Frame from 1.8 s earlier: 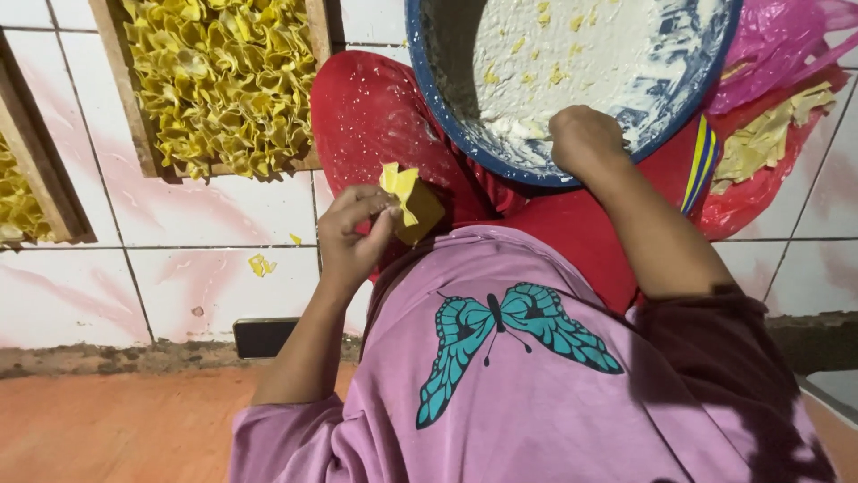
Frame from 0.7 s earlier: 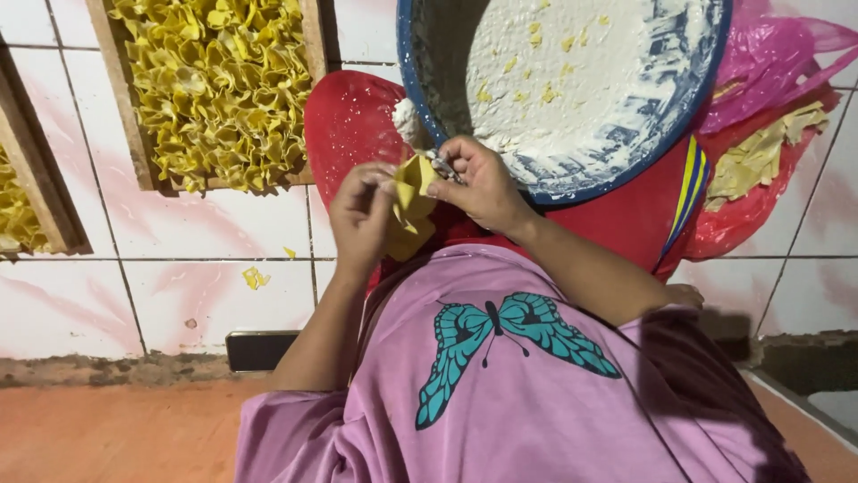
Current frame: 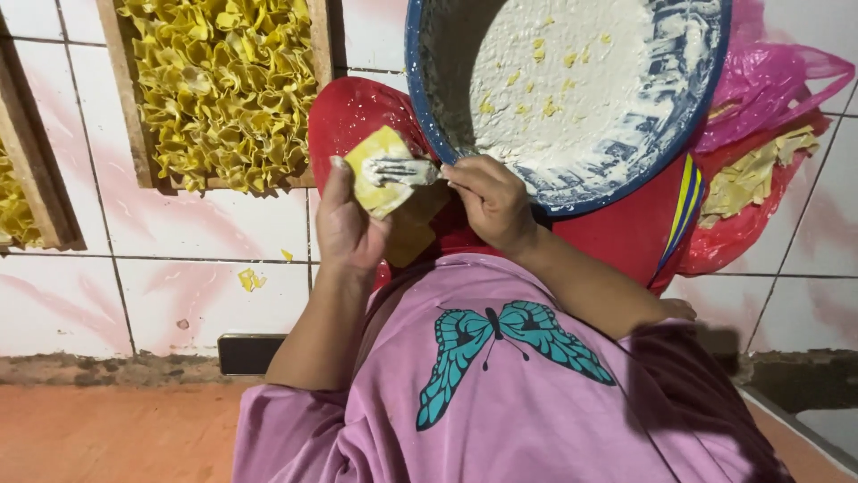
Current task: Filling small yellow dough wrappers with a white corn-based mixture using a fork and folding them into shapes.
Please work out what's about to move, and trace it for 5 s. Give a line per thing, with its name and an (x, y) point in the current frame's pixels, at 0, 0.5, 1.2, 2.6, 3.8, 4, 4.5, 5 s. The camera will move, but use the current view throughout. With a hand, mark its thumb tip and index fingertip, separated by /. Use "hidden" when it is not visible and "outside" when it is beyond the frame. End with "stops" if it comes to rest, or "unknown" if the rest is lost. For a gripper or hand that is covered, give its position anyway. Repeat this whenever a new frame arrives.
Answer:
metal fork: (432, 173) (449, 193) (475, 180) (464, 181) (506, 147) (520, 135) (566, 165) (566, 171)
yellow dough wrapper: (381, 170) (424, 173) (428, 187) (443, 194) (287, 169) hidden hidden hidden
left hand: (336, 163)/(361, 153) (382, 159)/(425, 172) (416, 201)/(424, 178) (438, 198)/(431, 176) (310, 172)/(301, 165) (307, 171)/(297, 166) (414, 251)/(414, 241) (434, 220)/(435, 216)
right hand: (451, 178)/(441, 169) (450, 183)/(443, 186) (456, 184)/(455, 181) (438, 215)/(450, 184) (485, 165)/(480, 163) (532, 154)/(520, 143) (589, 168)/(588, 173) (588, 177)/(581, 180)

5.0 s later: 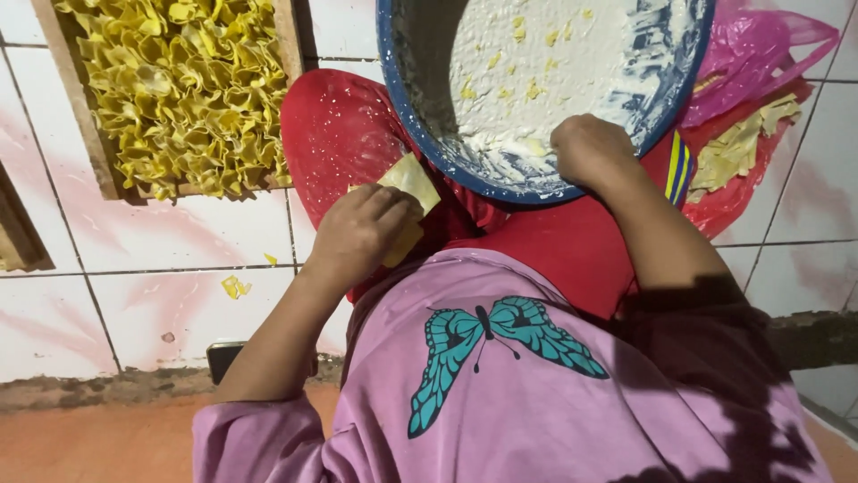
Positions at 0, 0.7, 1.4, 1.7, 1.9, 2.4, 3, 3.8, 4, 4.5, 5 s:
metal fork: (547, 148) (460, 161) (485, 160) (454, 183) (443, 187) (452, 171) (474, 164) (458, 178) (464, 159) (480, 143) (489, 133)
yellow dough wrapper: (408, 186) (402, 158) (378, 150) (423, 170) (419, 183) (417, 191) (427, 190) (424, 190) (338, 188) (183, 186) hidden
left hand: (410, 208)/(411, 204) (382, 170)/(384, 162) (339, 154)/(357, 140) (393, 160)/(430, 163) (403, 170)/(431, 191) (410, 193)/(421, 169) (418, 190)/(419, 171) (439, 194)/(435, 165) (353, 185)/(348, 173) (196, 184)/(186, 188) (189, 197)/(167, 194)
right hand: (569, 152)/(563, 156) (476, 176)/(466, 166) (482, 170)/(482, 157) (449, 172)/(447, 170) (435, 185)/(436, 173) (436, 181)/(440, 177) (456, 182)/(456, 191) (446, 181)/(439, 186) (448, 179)/(448, 175) (456, 157)/(458, 165) (467, 151)/(469, 161)

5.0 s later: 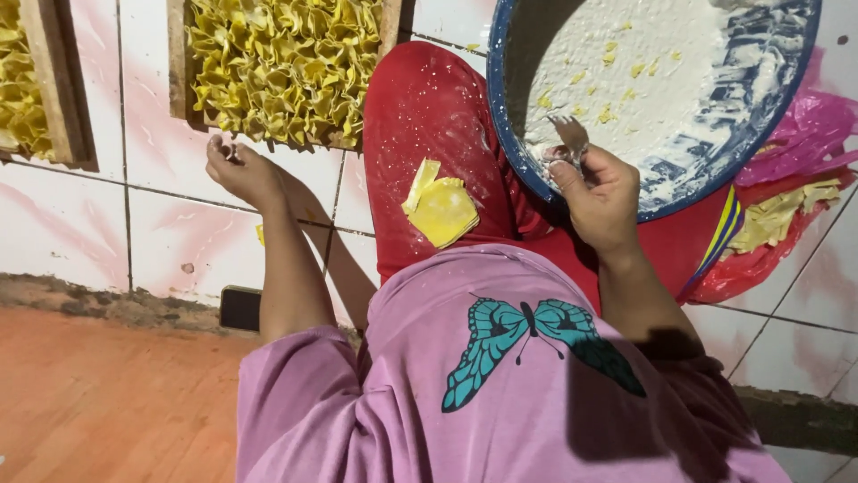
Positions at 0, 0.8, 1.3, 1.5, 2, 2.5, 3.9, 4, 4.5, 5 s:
metal fork: (576, 150) (577, 152) (600, 163) (624, 174) (625, 172) (630, 178) (535, 145) (528, 149) (540, 130) (520, 139)
yellow dough wrapper: (442, 212) (442, 212) (442, 212) (442, 212) (439, 206) (435, 173) (465, 142) (461, 141) (428, 133) (475, 129)
yellow dough wrapper: hidden hidden hidden hidden hidden hidden hidden hidden (499, 146) (517, 131)
left hand: (240, 147)/(221, 139) (238, 121)/(211, 106) (436, 221)/(440, 228) (467, 249)/(466, 237) (443, 218)/(441, 220) (419, 161)/(429, 156) (492, 167)/(488, 168) (483, 162)/(482, 163) (405, 129)/(414, 131) (448, 119)/(473, 112)
right hand: (550, 163)/(549, 173) (553, 162)/(550, 166) (619, 180)/(607, 171) (639, 180)/(629, 180) (646, 176)/(646, 180) (642, 186)/(631, 188) (503, 164)/(507, 154) (491, 169)/(499, 152) (515, 151)/(518, 141) (535, 148)/(529, 123)

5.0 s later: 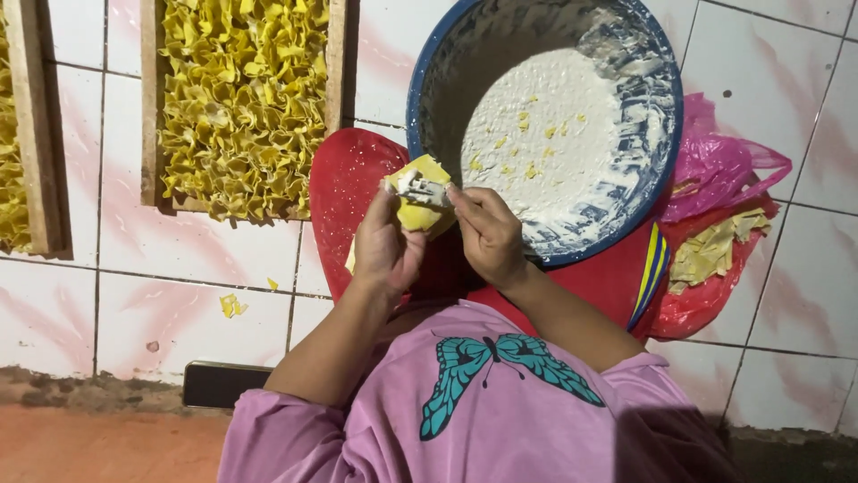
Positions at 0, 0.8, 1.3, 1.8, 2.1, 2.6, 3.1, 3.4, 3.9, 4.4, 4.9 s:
metal fork: (442, 199) (477, 219) (479, 224) (494, 217) (477, 230) (500, 202) (473, 209) (475, 206) (509, 187) (533, 194) (509, 201)
yellow dough wrapper: (417, 195) (435, 217) (435, 229) (450, 221) (447, 220) (450, 221) (458, 217) (391, 221) (278, 215) hidden hidden
yellow dough wrapper: (436, 170) (436, 170) (436, 170) (436, 170) (436, 170) (436, 170) (436, 170) (436, 170) (436, 170) (436, 170) (436, 189)
left hand: (384, 188)/(406, 181) (409, 189)/(422, 220) (441, 197)/(453, 206) (442, 216)/(447, 204) (449, 224)/(448, 209) (445, 220)/(443, 206) (458, 226)/(460, 208) (394, 223)/(387, 209) (290, 220)/(282, 220) (335, 201)/(339, 199) (460, 213)/(460, 211)
right hand: (457, 205)/(446, 184) (456, 212)/(454, 206) (451, 225)/(452, 215) (455, 220)/(458, 210) (455, 219)/(451, 214) (473, 210)/(471, 213) (459, 212)/(465, 210) (459, 212)/(458, 199) (486, 198)/(483, 193) (544, 203)/(541, 202) (524, 202)/(518, 205)

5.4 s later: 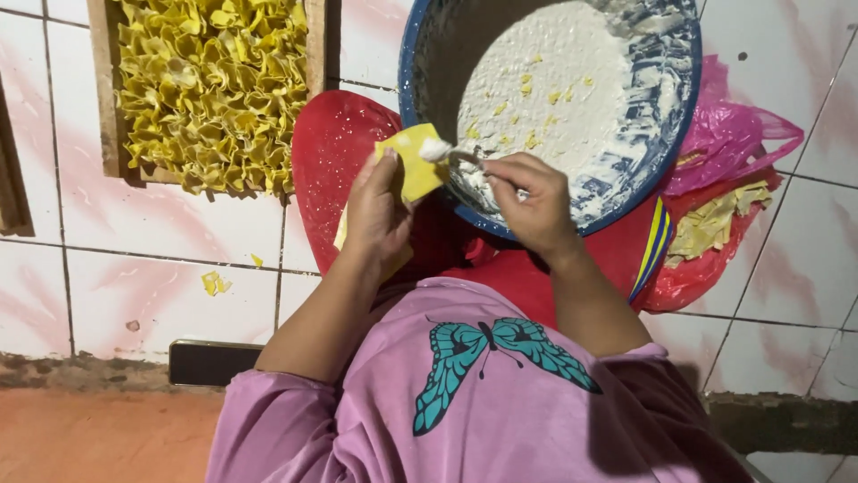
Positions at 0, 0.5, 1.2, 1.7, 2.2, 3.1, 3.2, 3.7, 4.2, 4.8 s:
metal fork: (476, 161) (477, 158) (457, 205) (474, 196) (497, 172) (477, 198) (470, 198) (492, 163) (493, 163) (505, 170)
yellow dough wrapper: (413, 161) (386, 151) (441, 183) (445, 202) (449, 200) (456, 200) (450, 198) (230, 194) (139, 173) hidden
left hand: (388, 154)/(392, 145) (342, 150)/(363, 142) (431, 162)/(452, 189) (441, 198)/(447, 183) (435, 203)/(437, 184) (457, 211)/(460, 188) (452, 213)/(450, 179) (245, 189)/(232, 190) (151, 171)/(142, 176) (189, 165)/(167, 152)
right hand: (491, 177)/(477, 166) (489, 167)/(480, 157) (449, 198)/(446, 193) (458, 198)/(460, 196) (477, 188)/(473, 179) (461, 193)/(460, 193) (460, 194)/(454, 193) (474, 179)/(476, 178) (478, 178)/(481, 185) (518, 185)/(508, 175)

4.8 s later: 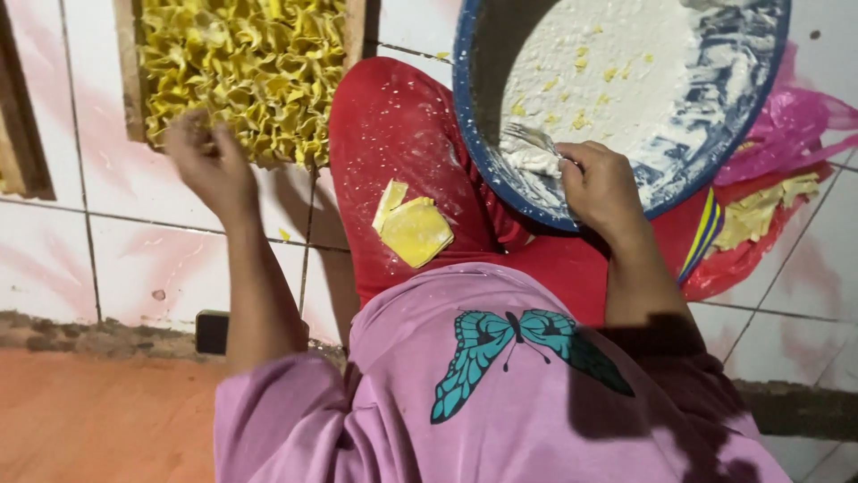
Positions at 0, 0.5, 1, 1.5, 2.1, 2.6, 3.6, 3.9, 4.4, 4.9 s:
metal fork: (552, 148) (575, 159) (547, 152) (498, 152) (500, 153) (522, 155) (523, 179) (505, 191) (544, 159) (521, 171)
yellow dough wrapper: (416, 232) (423, 229) (420, 212) (469, 165) (433, 151) (417, 131) (478, 180) (483, 179) (489, 184) (505, 183)
left hand: (219, 124)/(197, 110) (429, 267)/(428, 251) (400, 231)/(401, 233) (484, 183)/(477, 185) (406, 142)/(412, 128) (369, 117)/(391, 119) (470, 179)/(478, 168) (480, 184)/(485, 162) (482, 185)/(477, 168) (499, 195)/(507, 174)
right hand: (564, 165)/(554, 153) (587, 167)/(587, 172) (556, 160)/(546, 160) (485, 191)/(501, 154) (510, 171)/(504, 156) (516, 164)/(516, 150) (505, 180)/(511, 172) (502, 183)/(500, 178) (520, 177)/(517, 186) (506, 183)/(509, 178)

